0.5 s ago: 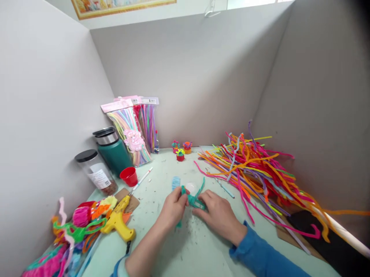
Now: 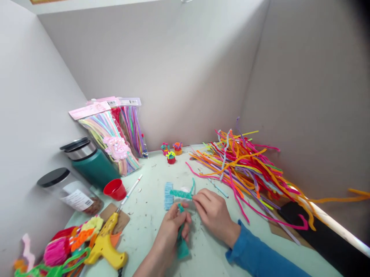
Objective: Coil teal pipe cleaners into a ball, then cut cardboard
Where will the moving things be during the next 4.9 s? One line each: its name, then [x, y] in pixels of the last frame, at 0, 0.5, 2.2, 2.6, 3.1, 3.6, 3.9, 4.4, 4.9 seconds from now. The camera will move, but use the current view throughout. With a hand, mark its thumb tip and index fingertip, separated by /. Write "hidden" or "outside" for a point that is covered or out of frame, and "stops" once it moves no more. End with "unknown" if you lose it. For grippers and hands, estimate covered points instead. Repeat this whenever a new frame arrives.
long wavy teal pipe cleaner: [183, 245] [171, 201] [176, 226] [177, 224] [162, 221] [177, 236] [192, 218] [190, 209] [197, 227]
teal pipe cleaner with a hooked end: [180, 209] [174, 249] [167, 201] [162, 200] [153, 211] [163, 216] [181, 204] [184, 198] [183, 246]
teal woven pipe cleaner strip with loop and tail: [185, 195] [187, 204] [192, 210] stops
left hand: [189, 211]/[188, 207] [182, 204]/[181, 214] [169, 205]/[170, 197] [165, 202]/[166, 195] [147, 194]/[146, 189] [160, 202]/[163, 194] [182, 204]/[184, 195] [186, 208]/[186, 203] [194, 231]/[204, 223]
right hand: [198, 202]/[193, 202] [195, 215]/[188, 212] [180, 236]/[183, 230] [184, 232]/[184, 236] unknown

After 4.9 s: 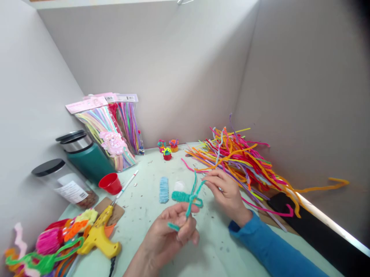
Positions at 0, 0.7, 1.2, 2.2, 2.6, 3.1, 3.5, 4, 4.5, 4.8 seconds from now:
long wavy teal pipe cleaner: [189, 212] [196, 223] [208, 235] [186, 202] [195, 240] [188, 246] [180, 247] [175, 249] [182, 213] [176, 243]
teal pipe cleaner with a hooked end: [175, 227] [163, 190] [174, 195] [178, 188] [184, 194] [199, 193] [203, 196] [207, 190] [204, 185] [204, 184]
left hand: [185, 213]/[195, 207] [176, 194]/[180, 198] [185, 200]/[185, 204] [186, 200]/[185, 203] [189, 204]/[189, 210] [188, 202]/[187, 212] [179, 198]/[182, 202] [198, 213]/[200, 218] [192, 209]/[191, 210] [190, 206]/[193, 214]
right hand: [208, 182]/[203, 183] [188, 209]/[191, 214] [189, 204]/[189, 208] [191, 206]/[188, 210] [190, 199]/[188, 200] [193, 197]/[193, 210] [197, 197]/[193, 207] [209, 181]/[204, 188] [194, 193]/[194, 201] [194, 190]/[195, 200]

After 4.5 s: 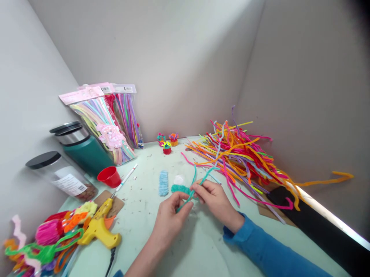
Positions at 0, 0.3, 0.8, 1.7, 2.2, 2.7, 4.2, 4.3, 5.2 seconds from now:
long wavy teal pipe cleaner: [182, 206] [176, 234] [185, 220] [180, 202] [185, 203] [185, 208] [136, 167] [153, 169] [199, 226]
teal pipe cleaner with a hooked end: [205, 178] [205, 178] [215, 173] [217, 175] [221, 175] [220, 171] [297, 169] [268, 156] [224, 181]
left hand: [191, 202]/[191, 203] [190, 199]/[193, 207] [193, 203]/[196, 206] [190, 200]/[186, 202] [190, 198]/[189, 206] [189, 196]/[188, 202] [109, 184]/[112, 184] [117, 178]/[121, 179] [176, 189]/[181, 191]
right hand: [194, 186]/[194, 194] [194, 184]/[194, 193] [209, 172]/[204, 177] [199, 182]/[195, 192] [198, 184]/[198, 202] [200, 182]/[200, 200] [257, 154]/[260, 160] [241, 158]/[245, 166] [183, 210]/[192, 225]

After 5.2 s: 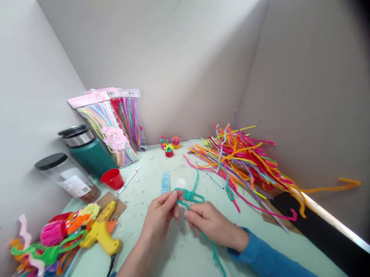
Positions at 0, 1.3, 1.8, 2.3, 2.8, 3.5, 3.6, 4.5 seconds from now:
long wavy teal pipe cleaner: [201, 231] [186, 211] [220, 232] [222, 237] [204, 195] [203, 192] [203, 192] [202, 187]
left hand: [179, 193]/[184, 194] [180, 193]/[181, 199] [177, 196]/[179, 206] [183, 206]/[191, 198] [194, 211]/[194, 222] [193, 209]/[197, 219] [189, 206]/[194, 219] [187, 213]/[188, 214]
right hand: [186, 214]/[194, 230] [189, 215]/[194, 222] [191, 220]/[203, 239] [189, 213]/[195, 227] [193, 200]/[189, 204] [195, 193]/[201, 207] [195, 199]/[194, 201] [189, 203]/[197, 211]

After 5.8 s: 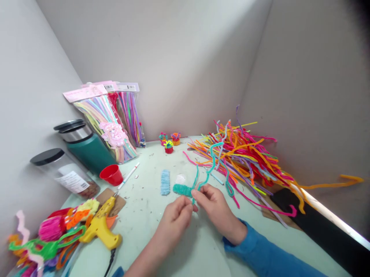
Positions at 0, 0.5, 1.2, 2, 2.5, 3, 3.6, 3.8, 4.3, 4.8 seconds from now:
long wavy teal pipe cleaner: [205, 180] [205, 185] [197, 181] [199, 182] [193, 204] [193, 190] [199, 206] [198, 200] stops
left hand: [194, 205]/[195, 214] [190, 205]/[193, 214] [196, 205]/[197, 213] [194, 207]/[194, 218] [201, 209]/[202, 221] [196, 206]/[199, 218] [196, 218]/[202, 229] [196, 212]/[202, 226] [193, 204]/[196, 216] [194, 207]/[200, 221]
right hand: [193, 190]/[201, 200] [193, 199]/[197, 205] [193, 195]/[200, 202] [194, 191]/[203, 200] [192, 197]/[198, 202] [193, 198]/[199, 205] [199, 203]/[198, 207] [194, 199]/[202, 203] [195, 195]/[194, 197] [194, 199]/[199, 207]

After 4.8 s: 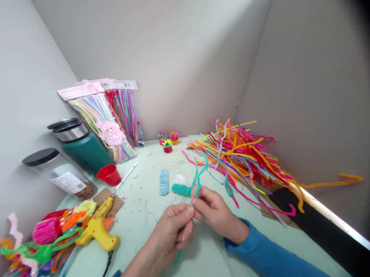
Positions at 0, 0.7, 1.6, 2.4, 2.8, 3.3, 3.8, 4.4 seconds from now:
long wavy teal pipe cleaner: [194, 199] [191, 207] [190, 213] [183, 205] [187, 209] [185, 202] [201, 231] [190, 202]
left hand: [193, 208]/[199, 222] [195, 207]/[201, 217] [193, 207]/[198, 219] [187, 205]/[192, 212] [184, 210]/[185, 225] [188, 206]/[190, 220] [197, 236]/[200, 254] [189, 208]/[194, 212]
right hand: [192, 200]/[197, 207] [191, 196]/[194, 205] [191, 197]/[191, 205] [194, 207]/[191, 212] [188, 211]/[193, 222] [195, 192]/[191, 199] [205, 236]/[202, 230] [190, 199]/[199, 203]

